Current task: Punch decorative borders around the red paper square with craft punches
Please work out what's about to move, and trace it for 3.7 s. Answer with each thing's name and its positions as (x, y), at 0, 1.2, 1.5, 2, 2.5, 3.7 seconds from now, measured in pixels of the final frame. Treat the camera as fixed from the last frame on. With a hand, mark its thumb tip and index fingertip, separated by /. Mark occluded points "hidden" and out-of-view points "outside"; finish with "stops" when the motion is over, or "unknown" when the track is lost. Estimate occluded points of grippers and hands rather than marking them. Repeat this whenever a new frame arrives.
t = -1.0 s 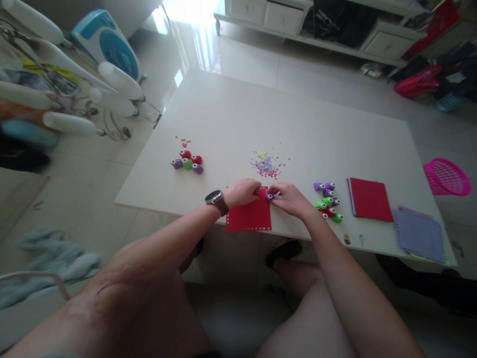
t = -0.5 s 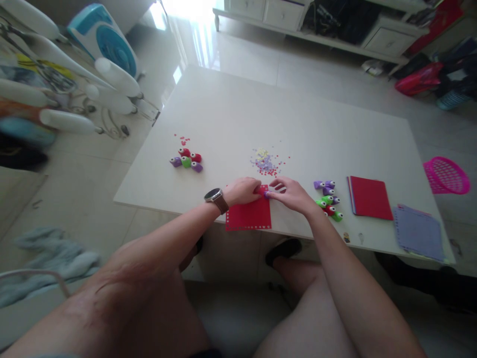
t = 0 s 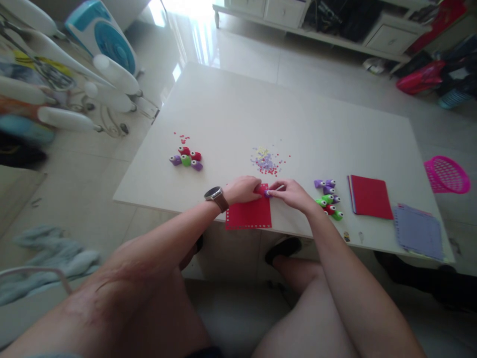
purple craft punch: (269, 193) (274, 192) (275, 192) (282, 192) (282, 189) hidden
left hand: (260, 194)/(256, 193) (260, 186)/(254, 193) (259, 187)/(254, 193) (259, 189)/(254, 192) (258, 190)/(255, 193) (224, 180)/(230, 175)
right hand: (266, 193)/(268, 194) (275, 191)/(280, 190) (276, 195)/(272, 192) (284, 196)/(274, 191) (281, 193)/(274, 180) (278, 176)/(279, 171)

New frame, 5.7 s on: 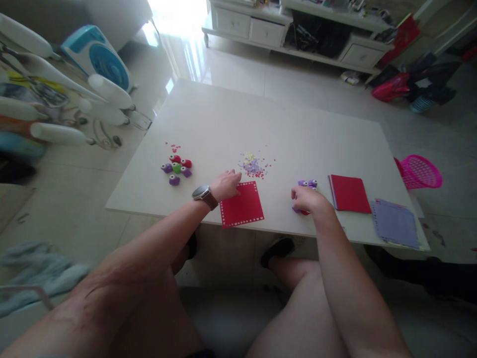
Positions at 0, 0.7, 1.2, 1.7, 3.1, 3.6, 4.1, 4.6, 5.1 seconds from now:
purple craft punch: (294, 196) (270, 198) (260, 188) (260, 188) (258, 194) (256, 192) (257, 193) (257, 193) (261, 192)
left hand: (239, 193)/(239, 183) (231, 193)/(241, 187) (239, 184)/(241, 188) (240, 183)/(242, 187) (245, 196)/(245, 193) (245, 196)/(245, 194) (258, 193)/(247, 193) (258, 190)/(247, 191) (252, 185)/(246, 192)
right hand: (298, 208)/(292, 202) (272, 199)/(269, 197) (263, 191)/(260, 190) (262, 191)/(259, 190) (259, 196)/(255, 196) (257, 195)/(252, 195) (255, 191)/(258, 191) (254, 193)/(260, 194) (260, 191)/(266, 190)

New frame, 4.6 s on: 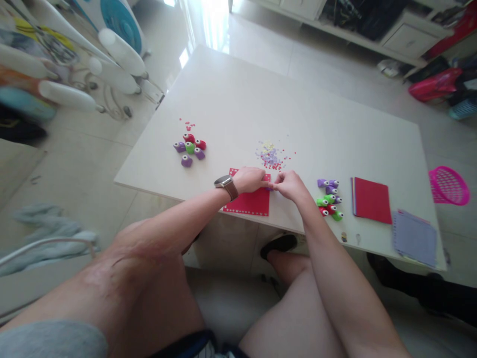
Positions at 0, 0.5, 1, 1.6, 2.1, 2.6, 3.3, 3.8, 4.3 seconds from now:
purple craft punch: (271, 187) (276, 186) (285, 185) (284, 188) (286, 189) (276, 178) (213, 163) (172, 153) (169, 160)
left hand: (273, 184)/(260, 183) (267, 177)/(259, 183) (267, 179)/(259, 185) (266, 180)/(258, 185) (264, 181)/(259, 185) (273, 178)/(267, 179) (204, 157)/(201, 151) (180, 163)/(176, 153) (196, 169)/(196, 160)
right hand: (268, 186)/(275, 188) (275, 185)/(281, 185) (284, 188)/(280, 185) (280, 191)/(274, 187) (287, 193)/(280, 185) (276, 183)/(276, 178) (287, 185)/(284, 178) (288, 287)/(295, 258) (284, 289)/(283, 261)

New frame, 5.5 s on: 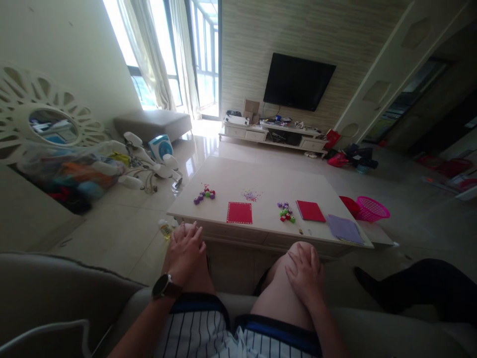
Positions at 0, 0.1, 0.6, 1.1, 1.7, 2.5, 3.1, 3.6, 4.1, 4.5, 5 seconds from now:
red paper square with punched border: (240, 213) (240, 213) (240, 213) (240, 213) (239, 216) (238, 221) stops
red craft punch: (283, 218) (283, 218) (283, 218) (282, 217) (259, 217) stops
left hand: (202, 242)/(203, 228) (200, 242)/(201, 229) (207, 241)/(207, 240) (247, 225)/(248, 225) (241, 223)/(244, 223) (236, 215)/(237, 212) (238, 217)/(240, 211) (239, 217)/(241, 210) (239, 218)/(242, 211) (240, 219)/(244, 212) (241, 215)/(245, 214)
right hand: (290, 265)/(288, 252) (290, 265)/(288, 253) (299, 249)/(298, 244) (286, 221)/(283, 220) (259, 219)/(257, 221) (258, 220)/(256, 222) (260, 220)/(257, 220) (261, 221)/(257, 221) (261, 221)/(259, 222) (258, 219)/(257, 221) (258, 217)/(256, 218)

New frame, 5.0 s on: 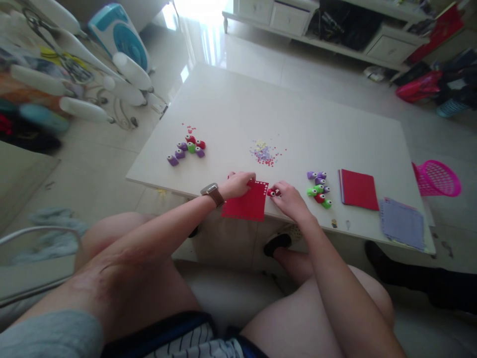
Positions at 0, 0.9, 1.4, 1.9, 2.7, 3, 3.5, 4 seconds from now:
left hand: (246, 187)/(253, 184) (247, 185)/(255, 181) (244, 161)/(251, 158) (245, 169)/(249, 170) (247, 173)/(250, 174) (253, 190)/(253, 192) (254, 196)/(253, 195) (255, 196)/(254, 194)

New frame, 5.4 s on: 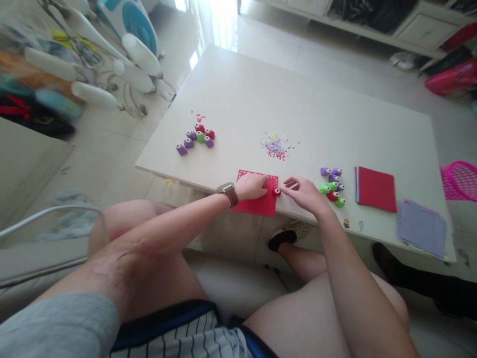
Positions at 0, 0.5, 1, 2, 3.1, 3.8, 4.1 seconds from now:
red craft punch: (277, 192) (278, 192) (276, 192) (297, 188) (294, 194) stops
left hand: (266, 189)/(263, 188) (282, 188)/(264, 187) (281, 188)/(263, 185) (261, 184)/(261, 185) (281, 188)/(281, 190) (189, 117)/(183, 116) (196, 111)/(191, 109)
right hand: (279, 189)/(282, 187) (274, 190)/(281, 192) (272, 191)/(281, 193) (298, 192)/(293, 190) (294, 191)/(298, 186) (293, 189)/(293, 184) (291, 185)/(292, 180)

